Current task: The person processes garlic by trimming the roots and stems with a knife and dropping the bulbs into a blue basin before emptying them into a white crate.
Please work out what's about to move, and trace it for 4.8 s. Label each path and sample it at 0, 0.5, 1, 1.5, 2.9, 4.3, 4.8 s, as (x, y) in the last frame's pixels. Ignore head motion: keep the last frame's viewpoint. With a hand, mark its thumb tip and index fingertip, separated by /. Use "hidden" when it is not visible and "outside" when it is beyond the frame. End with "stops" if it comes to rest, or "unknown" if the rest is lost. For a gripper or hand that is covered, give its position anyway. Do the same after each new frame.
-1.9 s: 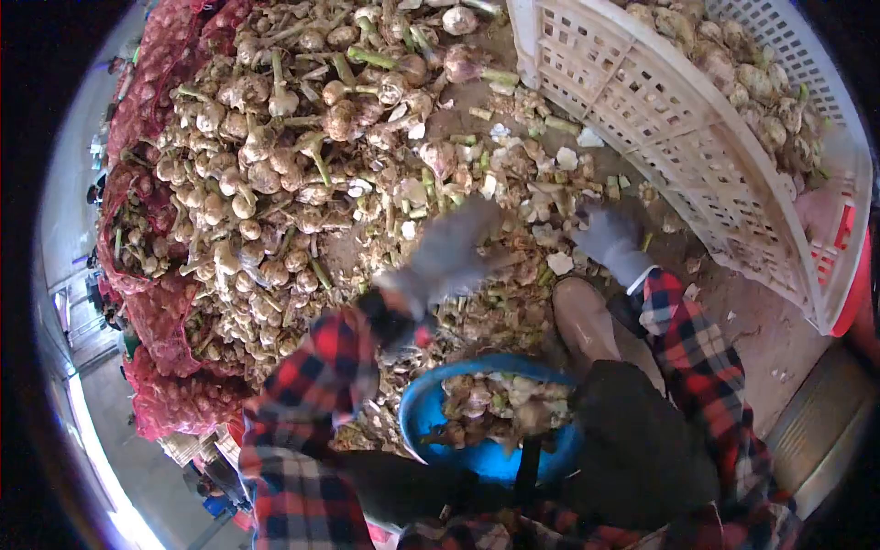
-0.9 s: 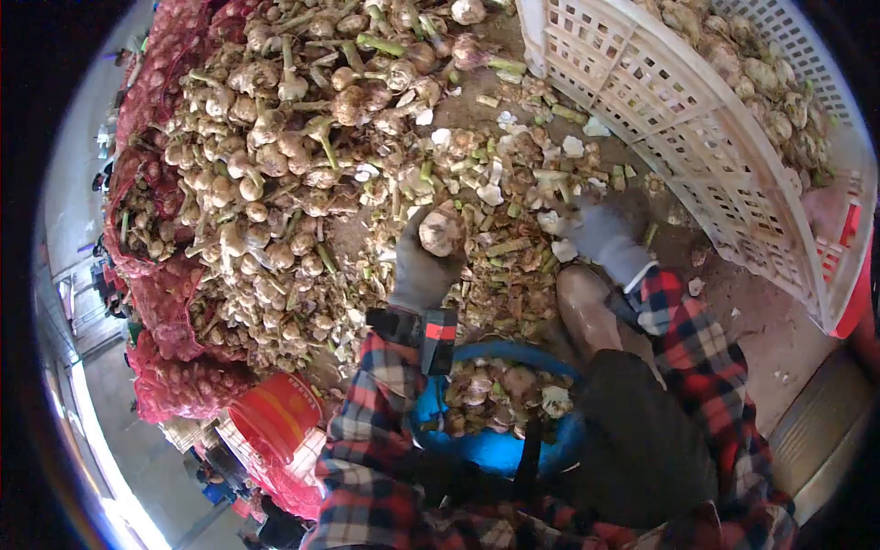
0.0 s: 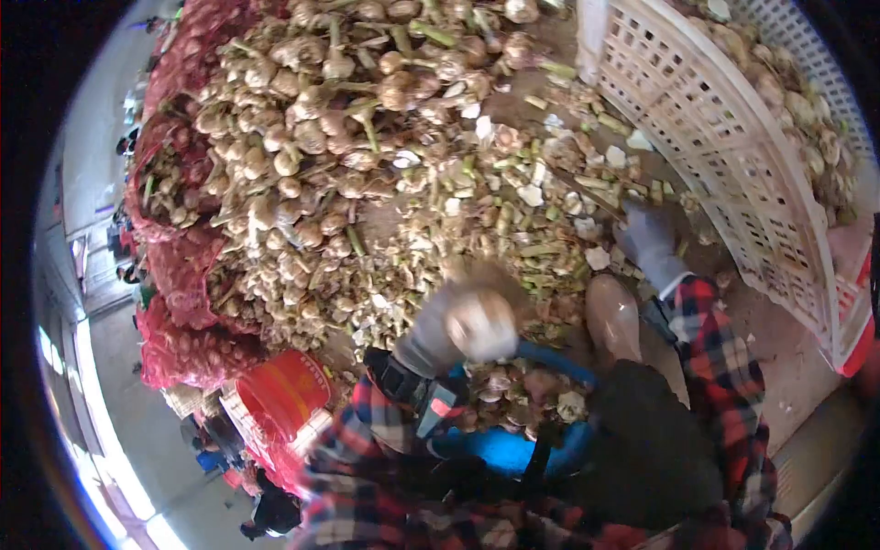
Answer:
knife with wide blade: (584, 188) (596, 204) (557, 213) (508, 227) (512, 216) hidden (499, 242)
tan garlic bulb: hidden (354, 187) (500, 209) (516, 246) (527, 261) hidden hidden
large garlic bulb: hidden hidden hidden hidden hidden (483, 237) (504, 212)
left hand: (491, 308)/(500, 293) (376, 179)/(379, 185) (504, 244)/(507, 226) (511, 264)/(517, 238) (532, 260)/(531, 236) (480, 222)/(491, 212) (488, 224)/(504, 210)
right hand: (611, 226)/(618, 208) (602, 236)/(611, 217) (567, 246)/(573, 225) (565, 241)/(565, 221) (562, 237)/(567, 212) (623, 209)/(624, 192) (562, 248)/(556, 225)

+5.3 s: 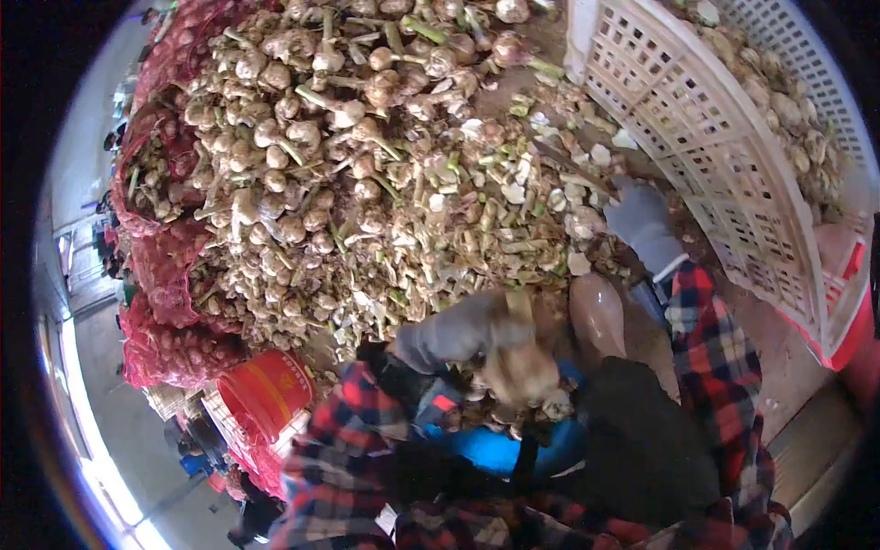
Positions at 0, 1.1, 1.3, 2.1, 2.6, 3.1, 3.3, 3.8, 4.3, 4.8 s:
knife with wide blade: (575, 170) (451, 227) (489, 212) (496, 187) (613, 188) (570, 183) (569, 200) (508, 212) (466, 250) (529, 214)
pale garlic bulb: hidden (461, 201) (477, 223) (516, 219) hidden hidden hidden hidden hidden hidden
whitish garlic bulb: hidden hidden hidden hidden hidden hidden (389, 223) (476, 224) (488, 228) (502, 232)
left hand: (502, 320)/(523, 307) (472, 235)/(475, 217) (496, 235)/(494, 219) (530, 228)/(530, 218) (593, 250)/(602, 216) (385, 230)/(367, 215) (398, 229)/(384, 215) (486, 244)/(483, 222) (476, 266)/(477, 245) (521, 255)/(516, 240)
right hand: (609, 202)/(615, 183) (518, 241)/(517, 219) (542, 229)/(540, 205) (557, 217)/(551, 189) (634, 216)/(647, 203) (603, 230)/(611, 214) (592, 239)/(594, 222) (541, 245)/(546, 221) (535, 262)/(529, 239) (583, 239)/(588, 229)

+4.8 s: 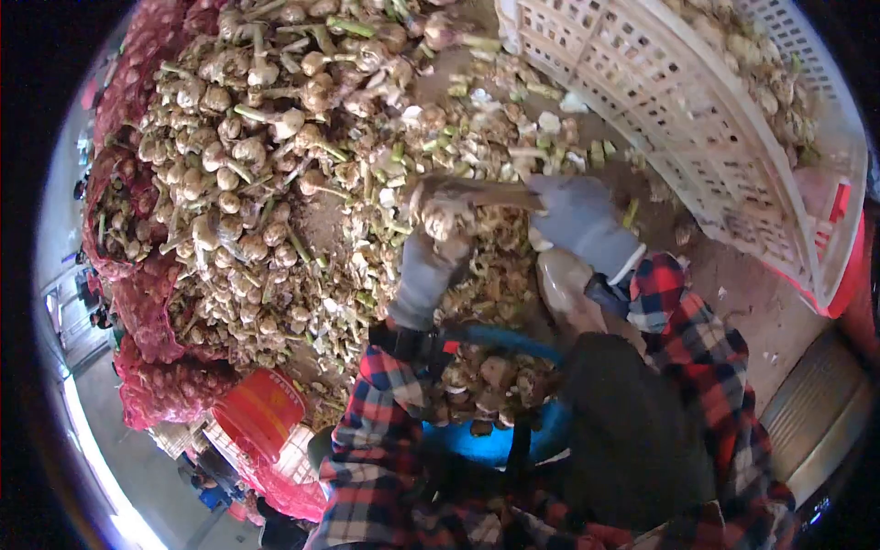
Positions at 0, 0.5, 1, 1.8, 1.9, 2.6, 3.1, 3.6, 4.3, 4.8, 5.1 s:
knife with wide blade: (474, 194) (526, 133) (475, 173) (470, 159) (479, 177) (441, 217) (522, 119) (488, 139) (485, 155) (455, 206) (434, 242)
whitish garlic bulb: (443, 217) (505, 199) (462, 239) hidden hidden hidden hidden hidden hidden hidden hidden
small garlic bulb with thin stem: (312, 181) (312, 181) (312, 181) (412, 178) (430, 180) (466, 185) (498, 191) hidden hidden hidden hidden
large brownish garlic bulb: hidden hidden hidden hidden hidden hidden hidden (413, 188) (412, 169) (428, 211) (432, 199)
left hand: (463, 238)/(462, 223) (489, 226)/(461, 176) (465, 238)/(469, 208) (413, 211)/(423, 200) (448, 220)/(453, 204) (461, 239)/(463, 223) (483, 216)/(449, 169) (418, 185)/(419, 178) (400, 158)/(409, 144) (432, 204)/(440, 188) (455, 213)/(450, 201)
right hand: (536, 212)/(541, 201) (517, 184)/(513, 184) (529, 203)/(528, 180) (520, 207)/(530, 196) (513, 213)/(521, 201) (498, 225)/(492, 201) (504, 170)/(499, 172) (504, 196)/(505, 174) (531, 193)/(532, 174) (555, 191)/(561, 180) (496, 238)/(494, 215)

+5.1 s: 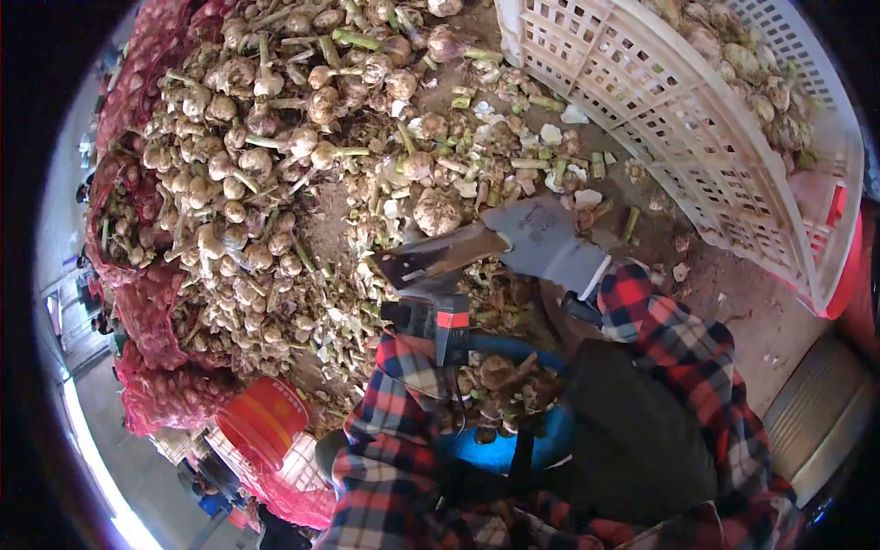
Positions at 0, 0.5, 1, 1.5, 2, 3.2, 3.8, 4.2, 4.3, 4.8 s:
knife with wide blade: (440, 253) (458, 236) (556, 172) (518, 160) (536, 178) (559, 169) (553, 166) (553, 165) (549, 177) (584, 299)
large brownish garlic bulb: (437, 210) (454, 218) (489, 342) hidden hidden hidden hidden hidden hidden hidden
garlic bulb with green stem: (417, 165) (417, 165) (417, 165) (438, 189) (492, 350) hidden hidden hidden hidden hidden
small tan garlic bulb: hidden hidden hidden hidden hidden (527, 208) (527, 208) (467, 253) (437, 330) hidden
left hand: (459, 224)/(455, 213) (473, 243)/(468, 229) (487, 336)/(497, 311) (438, 203)/(434, 170) (439, 225)/(438, 188) (238, 412)/(223, 398) (495, 240)/(500, 204) (463, 270)/(461, 241) (433, 350)/(431, 321) outside
right hand: (500, 250)/(498, 227) (516, 241)/(507, 214) (566, 199)/(578, 187) (544, 204)/(549, 187) (557, 224)/(570, 206) (561, 211)/(567, 209) (555, 214)/(567, 215) (555, 212)/(567, 198) (560, 215)/(575, 194) (581, 245)/(587, 203)

